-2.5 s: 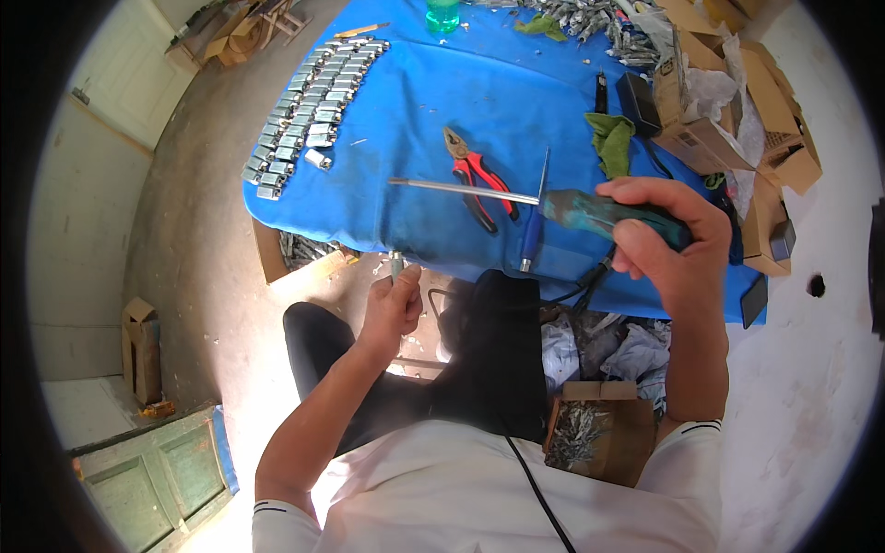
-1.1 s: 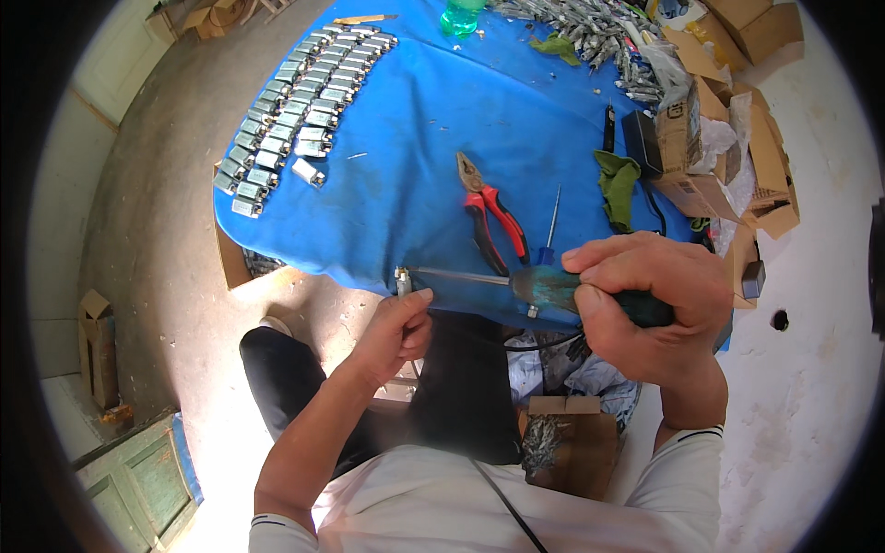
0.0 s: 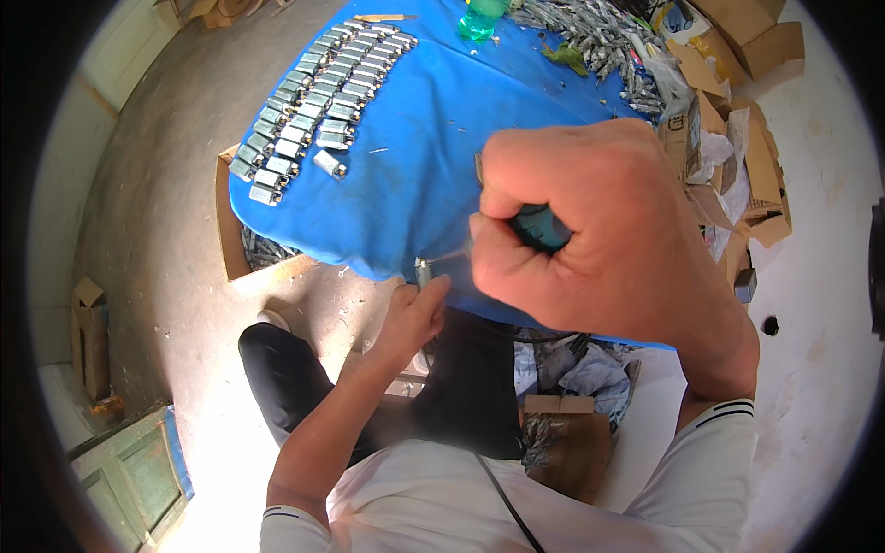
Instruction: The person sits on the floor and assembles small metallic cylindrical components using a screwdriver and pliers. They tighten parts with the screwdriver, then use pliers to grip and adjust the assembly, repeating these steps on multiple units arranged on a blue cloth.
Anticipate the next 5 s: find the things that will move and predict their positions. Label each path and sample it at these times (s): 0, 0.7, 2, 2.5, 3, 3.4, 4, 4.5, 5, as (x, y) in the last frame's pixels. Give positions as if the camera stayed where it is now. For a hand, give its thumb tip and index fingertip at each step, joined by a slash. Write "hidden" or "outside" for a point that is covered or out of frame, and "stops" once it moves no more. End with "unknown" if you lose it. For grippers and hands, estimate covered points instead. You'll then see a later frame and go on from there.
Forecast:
green-handled screwdriver: (523, 228) (478, 215) (602, 85) (565, 167) (584, 172) stops
small silver metal component: (423, 275) hidden (408, 275) (417, 348) (421, 418) (426, 438) (444, 447) stops
left hand: (445, 277)/(427, 315) (448, 306)/(446, 303) (429, 276)/(420, 317) (442, 355)/(436, 380) (440, 425)/(432, 434) (446, 443)/(437, 444) (461, 452)/(447, 443) (459, 453)/(452, 447) (465, 457)/(452, 453)
right hand: (512, 213)/(535, 219) (467, 190)/(498, 194) (705, 80)/(683, 82) (597, 207)/(601, 199) (439, 424)/(429, 412) (443, 448)/(431, 436) (464, 454)/(449, 445) (465, 450)/(456, 442) (467, 454)/(456, 443)

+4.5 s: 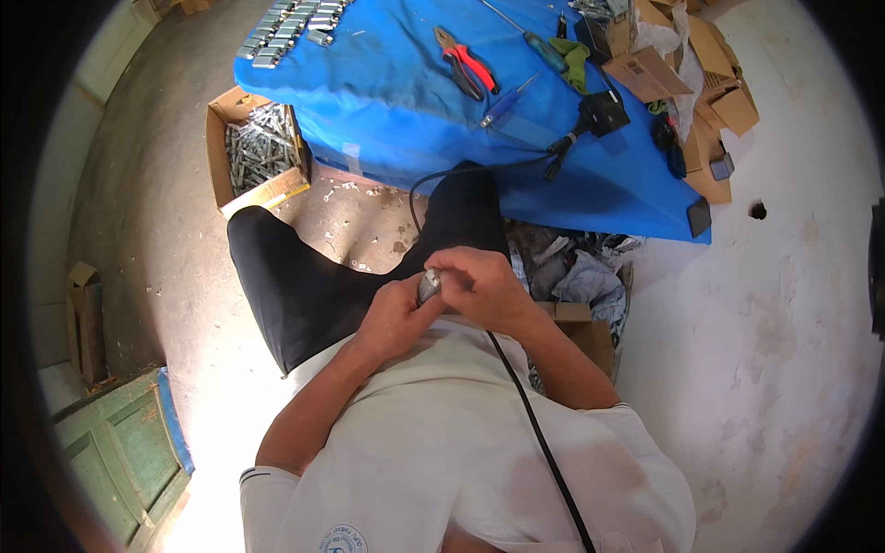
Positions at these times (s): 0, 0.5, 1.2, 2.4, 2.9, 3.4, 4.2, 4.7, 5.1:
small silver metal component: (429, 285) (432, 287) (439, 296) (432, 287) (439, 295) (431, 296) (421, 295) stops
left hand: (442, 298)/(435, 297) (449, 301)/(436, 306) (452, 312)/(437, 318) (452, 300)/(458, 312) (456, 310)/(437, 329) (448, 315)/(434, 333) (443, 311)/(435, 319) (445, 316)/(445, 310) (444, 315)/(445, 307)
right hand: (446, 277)/(435, 266) (449, 283)/(436, 273) (459, 287)/(444, 281) (446, 277)/(433, 276) (454, 287)/(439, 286) (449, 291)/(429, 287) (439, 296)/(428, 286) stops

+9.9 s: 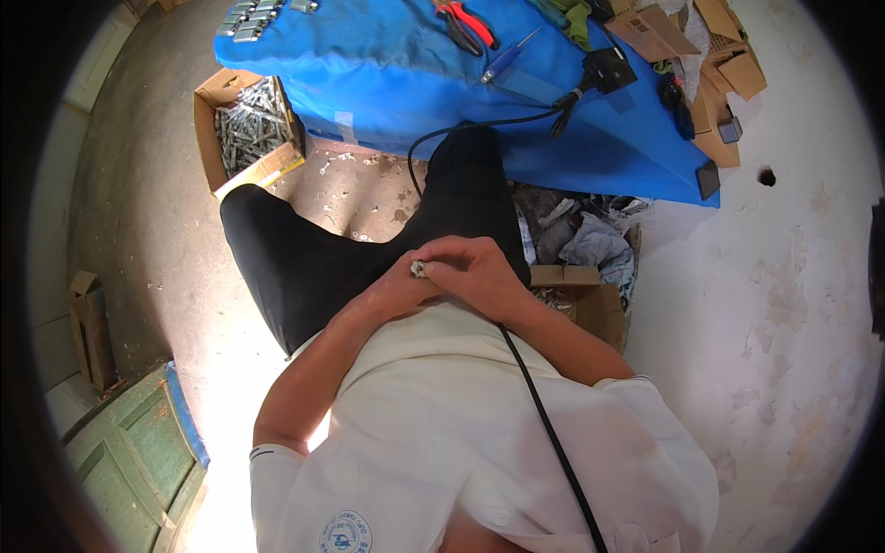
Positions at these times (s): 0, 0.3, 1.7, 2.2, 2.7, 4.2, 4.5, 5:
right hand: (431, 271)/(417, 263) (432, 266)/(418, 260) (446, 261)/(440, 257) (450, 262)/(443, 260) (444, 276)/(439, 254) (447, 266)/(444, 259) (449, 264)/(447, 258) (446, 257)/(441, 245)

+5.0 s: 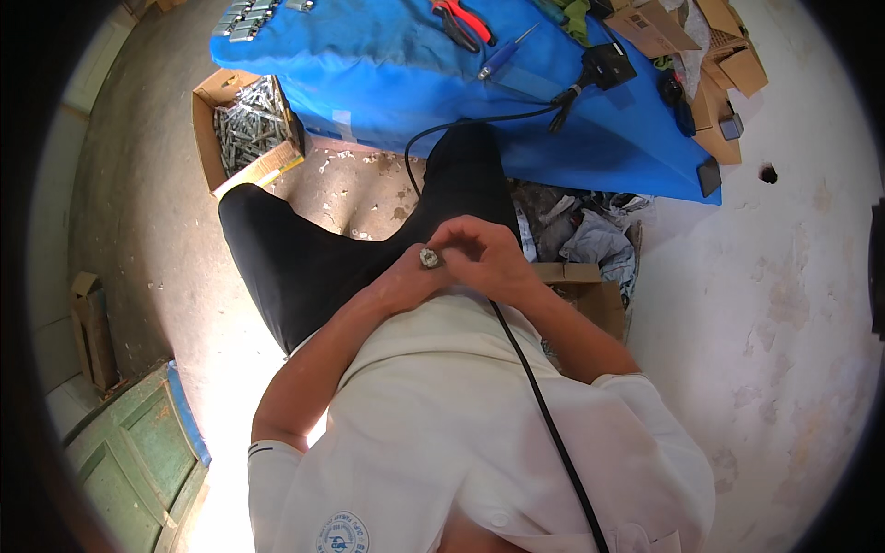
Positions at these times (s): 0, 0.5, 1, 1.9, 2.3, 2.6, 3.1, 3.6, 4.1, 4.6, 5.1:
left hand: (462, 275)/(462, 269) (459, 276)/(456, 280) (453, 263)/(444, 282) (454, 265)/(440, 275) (452, 265)/(442, 281) (450, 264)/(443, 278) (454, 267)/(446, 282) (450, 256)/(441, 276) (446, 257)/(440, 267) stops
right hand: (443, 256)/(438, 243) (448, 251)/(436, 243) (451, 238)/(441, 227) (454, 239)/(447, 227) (454, 239)/(443, 226) (451, 241)/(443, 226) (453, 244)/(446, 232) (449, 240)/(449, 230) (451, 240)/(451, 238) stops

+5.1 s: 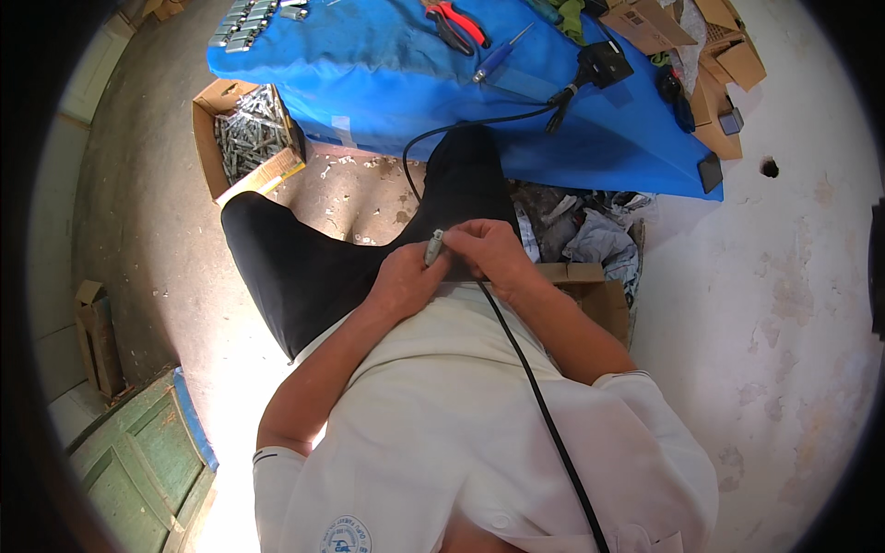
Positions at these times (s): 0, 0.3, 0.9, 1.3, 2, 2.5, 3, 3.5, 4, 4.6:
left hand: (445, 254)/(436, 267) (447, 254)/(438, 266) (456, 258)/(452, 278) (451, 261)/(446, 277) (455, 269)/(455, 268) (454, 266)/(442, 267) (457, 269)/(447, 270) (455, 269)/(443, 267) (462, 271)/(449, 275) (460, 272)/(445, 277)
right hand: (447, 237)/(446, 242) (445, 237)/(444, 240) (445, 238)/(437, 236) (453, 248)/(438, 240) (458, 249)/(447, 243) (458, 250)/(447, 240) (457, 253)/(447, 237) stops

